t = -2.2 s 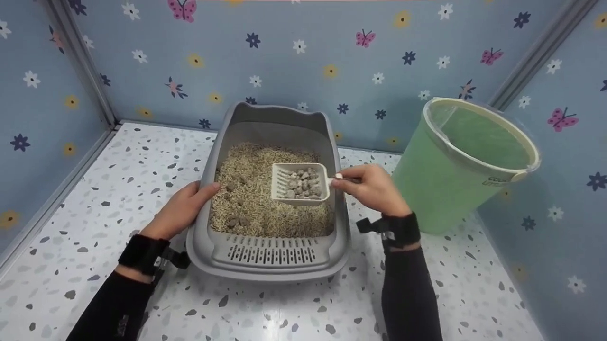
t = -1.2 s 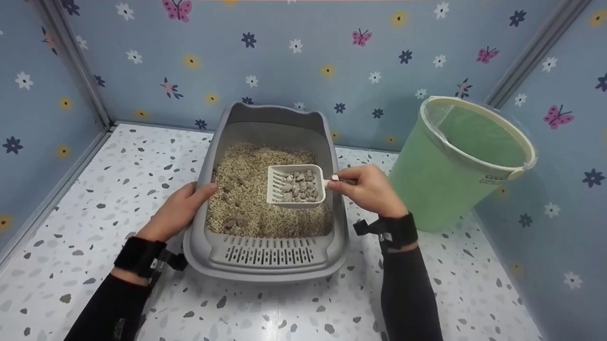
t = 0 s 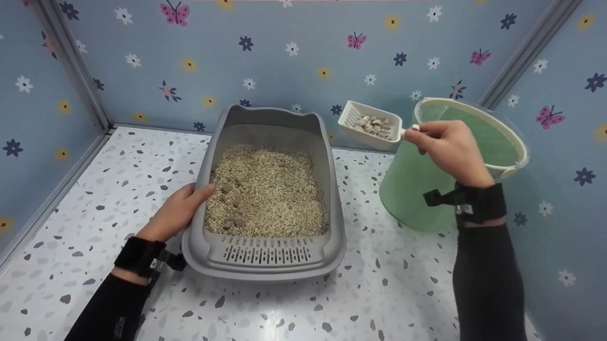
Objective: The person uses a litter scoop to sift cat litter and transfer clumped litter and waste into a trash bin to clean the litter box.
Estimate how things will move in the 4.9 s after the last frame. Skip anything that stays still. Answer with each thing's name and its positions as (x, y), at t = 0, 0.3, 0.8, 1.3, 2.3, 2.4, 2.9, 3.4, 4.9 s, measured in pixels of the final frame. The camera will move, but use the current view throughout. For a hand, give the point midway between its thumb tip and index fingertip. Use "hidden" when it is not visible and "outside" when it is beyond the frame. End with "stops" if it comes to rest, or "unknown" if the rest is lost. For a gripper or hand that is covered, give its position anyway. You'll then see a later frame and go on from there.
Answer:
white slotted litter scoop: (374, 125) (427, 104) (459, 106) (458, 113) (460, 119) (461, 117) (460, 93) (355, 120) (273, 189)
bunch of gray litter clumps: (374, 126) (427, 106) (461, 108) (459, 115) hidden hidden hidden hidden hidden
right hand: (399, 134) (447, 119) (475, 120) (474, 126) (491, 132) (491, 132) (475, 116) (379, 135) (288, 202)

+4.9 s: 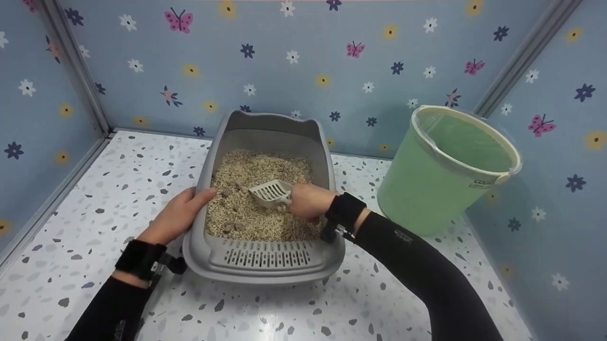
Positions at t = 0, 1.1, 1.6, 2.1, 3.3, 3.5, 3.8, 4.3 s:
white slotted litter scoop: (273, 193) (288, 205) stops
left hand: (203, 184) (204, 184) (204, 193) (206, 188) (190, 198) (187, 210) (184, 196) (180, 203)
right hand: (287, 206) (333, 182) (325, 189) (331, 200) (341, 192) (345, 186) (347, 197) (358, 192)

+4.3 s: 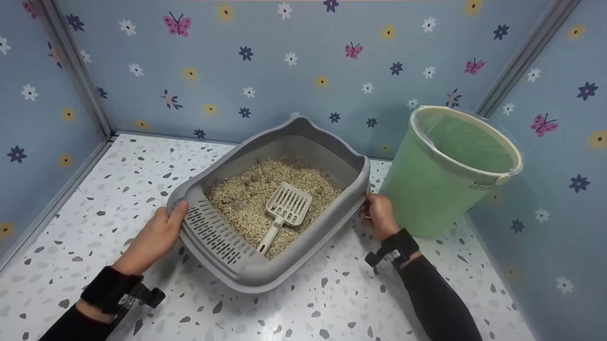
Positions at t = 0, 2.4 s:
left hand: (178, 206) (192, 214)
right hand: (357, 194) (369, 201)

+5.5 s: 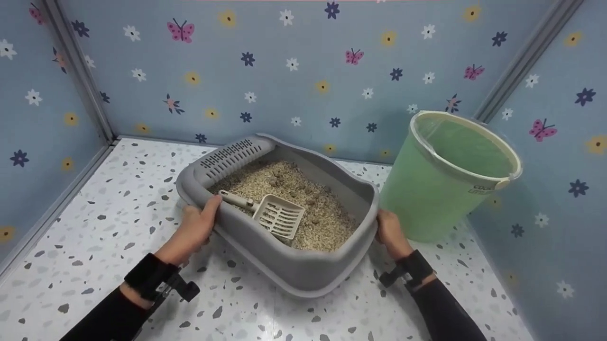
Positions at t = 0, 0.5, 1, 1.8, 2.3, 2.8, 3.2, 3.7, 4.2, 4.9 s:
left hand: (204, 196) (207, 193) (214, 187) stops

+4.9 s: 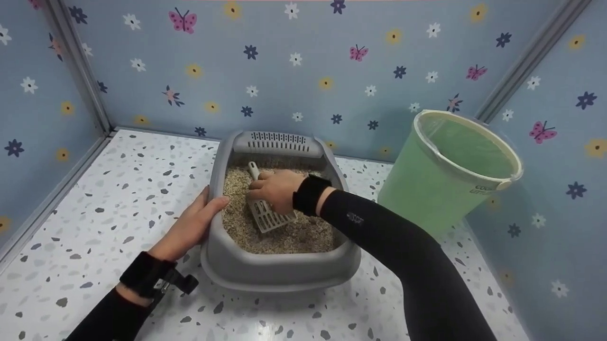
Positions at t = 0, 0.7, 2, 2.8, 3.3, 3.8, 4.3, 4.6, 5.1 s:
white slotted litter scoop: (268, 209) (270, 209) (287, 205) (297, 156) (297, 167) (298, 172) (301, 181) (305, 184) (305, 203)
right hand: (257, 196) (260, 193) (295, 186) (312, 145) (310, 153) (307, 155) (301, 160) (305, 167) (308, 181)

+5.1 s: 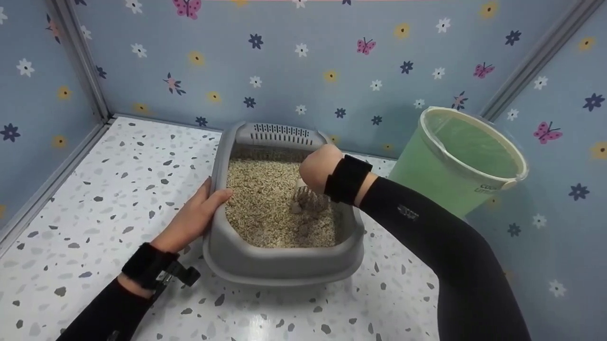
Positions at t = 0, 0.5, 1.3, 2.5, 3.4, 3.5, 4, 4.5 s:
white slotted litter scoop: (309, 197) (294, 150) (309, 182) (330, 218) (285, 201) (283, 199) (327, 211) (290, 210)
right hand: (312, 175) (309, 150) (314, 166) (329, 176) (294, 171) (295, 167) (322, 171) (289, 176)

